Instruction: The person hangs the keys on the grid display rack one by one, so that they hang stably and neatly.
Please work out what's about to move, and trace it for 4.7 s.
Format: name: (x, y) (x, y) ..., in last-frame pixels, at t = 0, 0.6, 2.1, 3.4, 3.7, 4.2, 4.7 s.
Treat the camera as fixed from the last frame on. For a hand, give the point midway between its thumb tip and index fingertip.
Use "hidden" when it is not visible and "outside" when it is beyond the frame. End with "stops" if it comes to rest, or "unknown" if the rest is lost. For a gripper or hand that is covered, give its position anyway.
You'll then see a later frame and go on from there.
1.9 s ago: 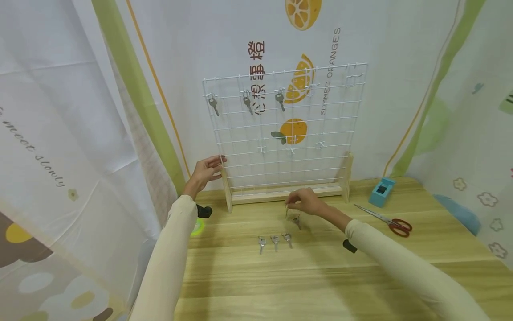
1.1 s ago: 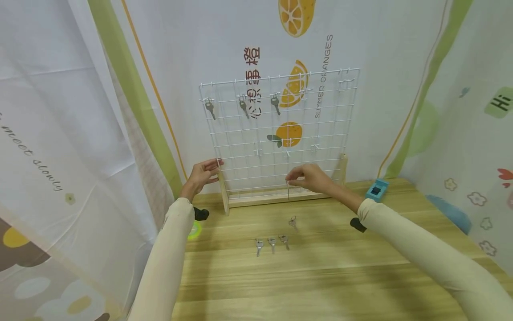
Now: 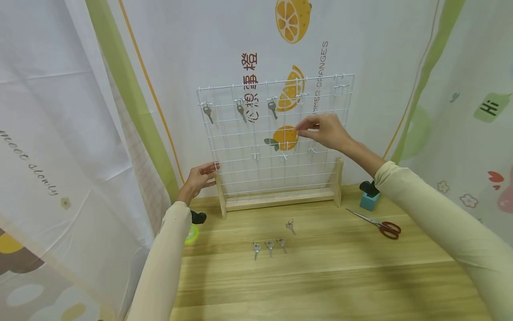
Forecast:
silver key with ring: (297, 140) (309, 107) (304, 106) stops
right hand: (298, 132) (312, 100) (310, 97) (307, 158) (304, 172) (301, 186) (297, 204)

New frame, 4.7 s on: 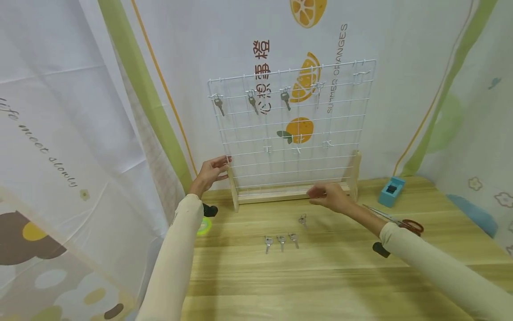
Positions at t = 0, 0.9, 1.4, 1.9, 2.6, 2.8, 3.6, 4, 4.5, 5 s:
silver key with ring: (303, 220) (303, 220) (302, 221) (306, 220) (316, 192) (319, 185) (331, 150) (343, 124) (359, 91) (364, 85)
right hand: (310, 199) (307, 214) (304, 219) (307, 212) (318, 187) (321, 177) (337, 140) (350, 113) (365, 82) (373, 68)

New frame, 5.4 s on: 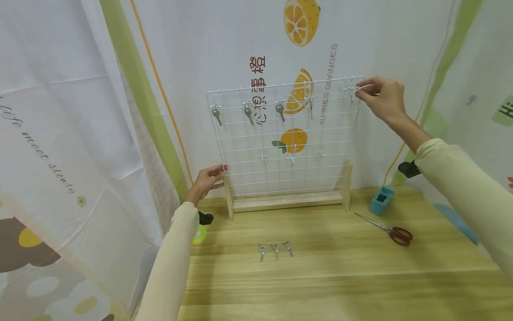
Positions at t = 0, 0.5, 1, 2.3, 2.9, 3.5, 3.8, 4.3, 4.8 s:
right hand: (358, 86) (356, 92) (348, 121) (316, 177) (299, 196) (287, 214) (278, 222) (270, 234) (261, 244)

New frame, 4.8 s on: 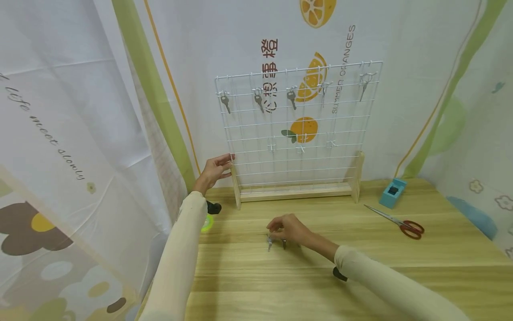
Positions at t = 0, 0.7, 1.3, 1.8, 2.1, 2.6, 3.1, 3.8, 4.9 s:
silver key with ring: (269, 243) (269, 243) (269, 225) (270, 205) (270, 188) (273, 162) (272, 158) stops
right hand: (269, 234) (267, 235) (268, 220) (269, 199) (270, 181) (273, 155) (273, 149) (275, 149) (283, 204)

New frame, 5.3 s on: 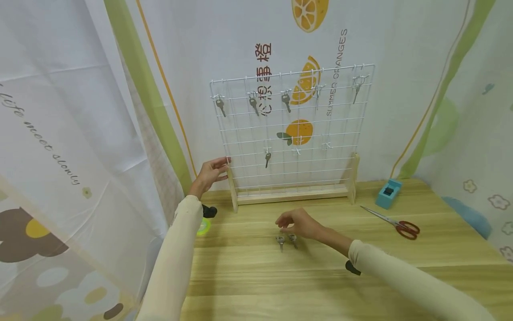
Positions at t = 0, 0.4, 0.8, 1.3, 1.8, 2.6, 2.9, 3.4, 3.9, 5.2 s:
silver key with ring: (281, 242) (281, 242) (280, 244) (278, 233) (288, 211) (298, 176) (300, 166) (298, 160) stops
right hand: (279, 229) (276, 238) (276, 239) (278, 227) (289, 206) (300, 168) (302, 158) (300, 153) (301, 151) (301, 197)

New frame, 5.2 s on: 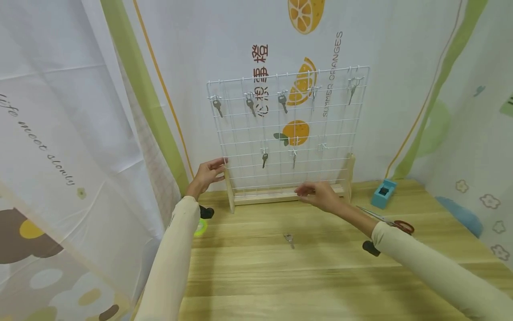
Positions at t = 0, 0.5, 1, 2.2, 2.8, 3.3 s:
silver key with ring: (289, 240) (289, 240) (290, 240) (307, 198) (327, 161) (328, 152)
right hand: (298, 197) (293, 218) (288, 231) (309, 194) (329, 156) (332, 146)

